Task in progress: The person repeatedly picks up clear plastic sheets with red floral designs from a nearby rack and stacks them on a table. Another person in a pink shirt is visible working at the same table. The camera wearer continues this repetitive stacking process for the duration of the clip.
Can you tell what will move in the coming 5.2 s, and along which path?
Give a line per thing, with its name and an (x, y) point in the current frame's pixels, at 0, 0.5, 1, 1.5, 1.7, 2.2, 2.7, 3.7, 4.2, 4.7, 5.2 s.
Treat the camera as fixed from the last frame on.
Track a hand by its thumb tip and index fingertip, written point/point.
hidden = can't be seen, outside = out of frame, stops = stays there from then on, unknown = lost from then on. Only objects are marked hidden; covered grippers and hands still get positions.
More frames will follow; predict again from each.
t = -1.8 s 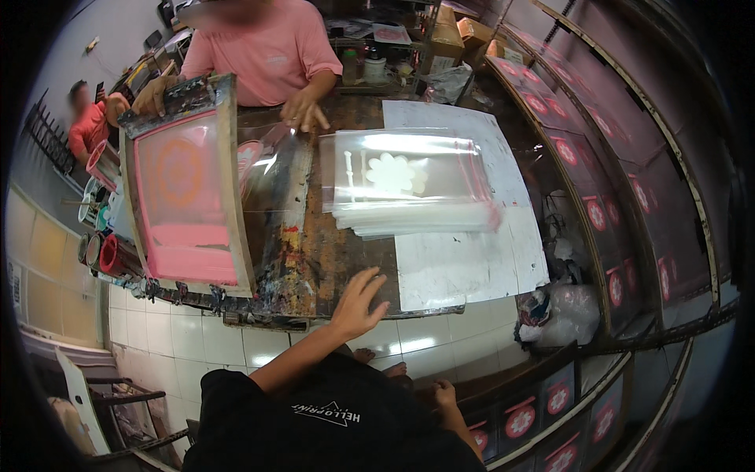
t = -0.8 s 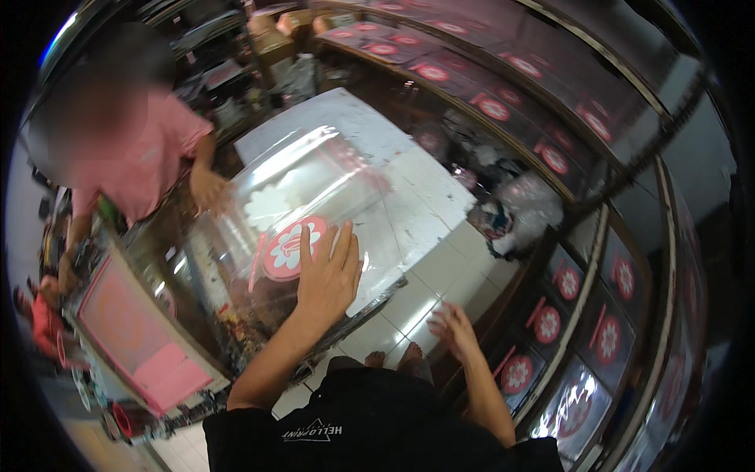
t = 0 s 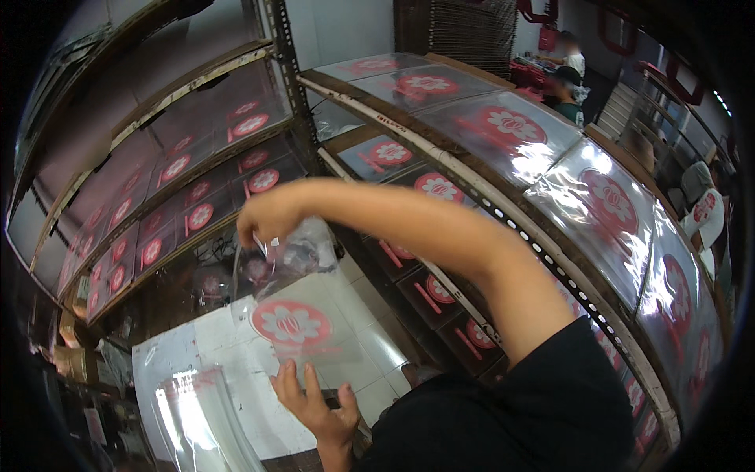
clear plastic sheet with red flower print: (287, 304) (452, 92) (503, 135) (505, 133) (506, 133) (503, 133) stops
left hand: (343, 383)/(309, 365) (344, 359)/(333, 351) (369, 372)/(363, 366) (369, 377)/(363, 371) (368, 376)/(363, 371) (369, 380)/(364, 375) (374, 378)/(369, 373) (335, 444)/(324, 438) (361, 471)/outside (365, 469)/outside (361, 468)/outside
right hand: (262, 238)/(250, 246) (517, 56)/(505, 53) (549, 110)/(542, 108) (547, 105)/(543, 107) (545, 104)/(541, 106) (543, 108)/(535, 107) (543, 94)/(537, 91) (195, 377)/(184, 376) (392, 352)/(394, 353) (431, 368)/(429, 367) (433, 382)/(430, 381)

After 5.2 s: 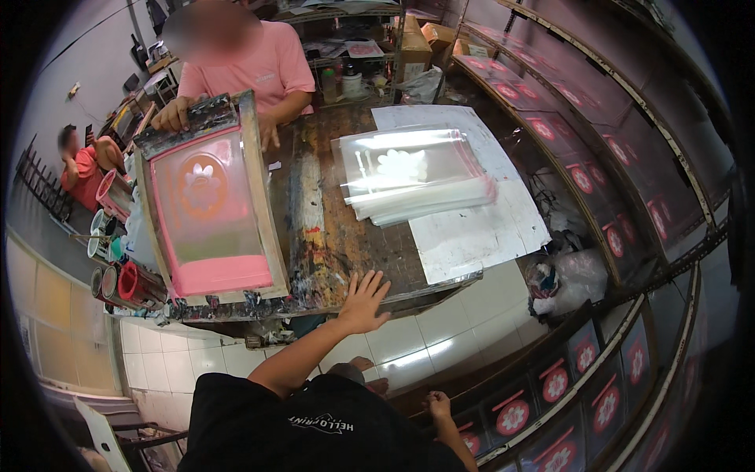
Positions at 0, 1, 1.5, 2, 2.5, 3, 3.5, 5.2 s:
clear plastic sheet with red flower print: hidden (393, 205) (439, 272) (615, 354) hidden outside outside hidden
left hand: (386, 314)/(386, 281) (432, 234)/(441, 219) (471, 338)/(495, 319) (499, 374)/(531, 331) (448, 359)/(457, 349) (425, 377)/(435, 368) (425, 377)/(435, 370) (422, 371)/(431, 366)
right hand: (428, 395)/(428, 392) (438, 378)/(439, 374) (503, 295)/(498, 290) (668, 344)/(670, 327) unknown

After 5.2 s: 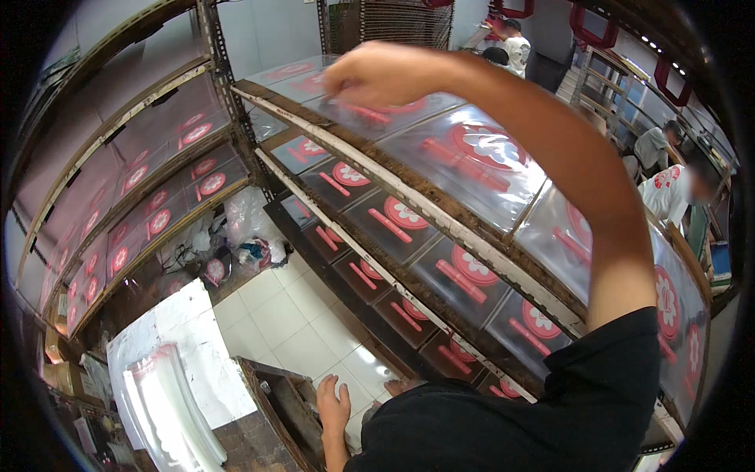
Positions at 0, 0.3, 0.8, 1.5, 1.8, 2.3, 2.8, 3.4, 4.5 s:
clear plastic sheet with red flower print: hidden hidden hidden hidden hidden outside (193, 447) (215, 429) (603, 256)
left hand: (342, 388)/(335, 380) (312, 407)/(300, 400) (308, 442)/(279, 443) (294, 446)/(269, 446) (297, 447)/(270, 446) (301, 442)/(276, 444) (214, 425)/(184, 418) (262, 415)/(241, 404) (343, 422)/(330, 416)
right hand: (355, 96)/(346, 92) (173, 326)/(164, 321) (393, 364)/(400, 365) (368, 374)/(367, 371) (387, 378)/(390, 376) (390, 360)/(390, 360) (374, 358)/(374, 357) (279, 367)/(267, 368) (612, 116)/(593, 104)

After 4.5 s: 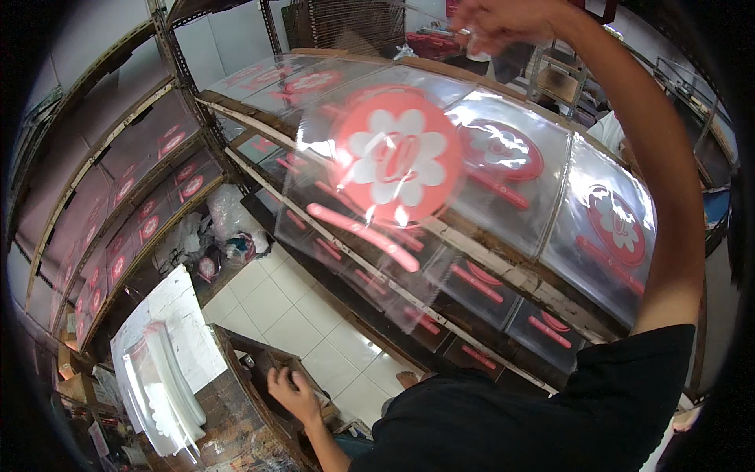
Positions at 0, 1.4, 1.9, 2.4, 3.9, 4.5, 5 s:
clear plastic sheet with red flower print: (395, 144) (492, 155) (492, 158) (486, 149) stops
left hand: (295, 378)/(285, 374) (369, 411)/(365, 412) (369, 414)/(365, 415) (370, 411)/(365, 411) (295, 414)/(277, 410) (265, 411)/(243, 410) (271, 417)/(251, 415)
right hand: (466, 41)/(450, 38) (532, 107)/(526, 107) (531, 106)/(525, 108) (522, 88)/(519, 90) (407, 360)/(411, 362) (337, 342)/(337, 341) (363, 344)/(366, 345)

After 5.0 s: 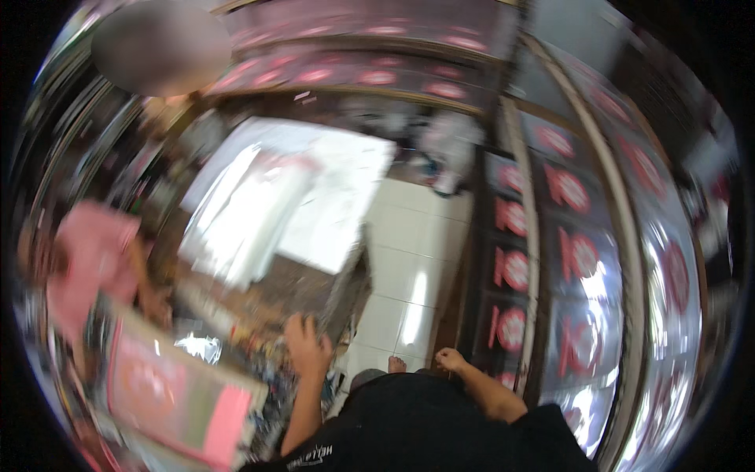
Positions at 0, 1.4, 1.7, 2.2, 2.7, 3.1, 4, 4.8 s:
clear plastic sheet with red flower print: hidden (259, 227) (301, 255) (425, 384) hidden hidden hidden hidden
left hand: (321, 338)/(308, 319) (300, 221)/(295, 202) (362, 288)/(361, 262) (421, 443)/(438, 417) (433, 440)/(445, 422) (433, 440)/(441, 428) (413, 436)/(416, 426) (407, 432)/(409, 423)
right hand: (435, 355)/(434, 357) (433, 338)/(432, 337) (416, 264)/(401, 250) (478, 408)/(473, 388) unknown

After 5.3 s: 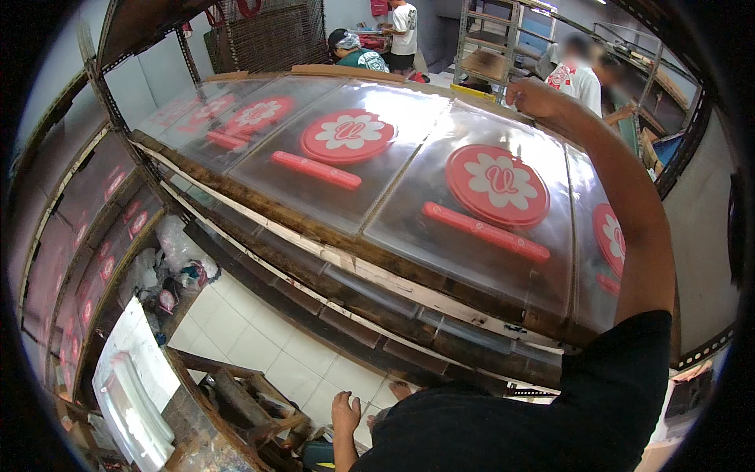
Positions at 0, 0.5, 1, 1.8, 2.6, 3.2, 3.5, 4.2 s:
clear plastic sheet with red flower print: hidden hidden hidden (156, 442) (244, 375) (550, 339) (647, 272) (598, 244)
left hand: (356, 400)/(349, 394) (324, 394)/(317, 388) (241, 421)/(231, 420) (150, 414)/(140, 410) (289, 396)/(253, 369) (314, 372)/(309, 357) (369, 384)/(365, 377) (377, 418)/(372, 418)
right hand: (514, 104)/(506, 102) (229, 160)/(211, 155) (119, 389)/(106, 392) (263, 351)/(264, 352) (251, 333)/(240, 332) (685, 267)/(667, 241) (691, 165)/(681, 155) (618, 172)/(611, 164)

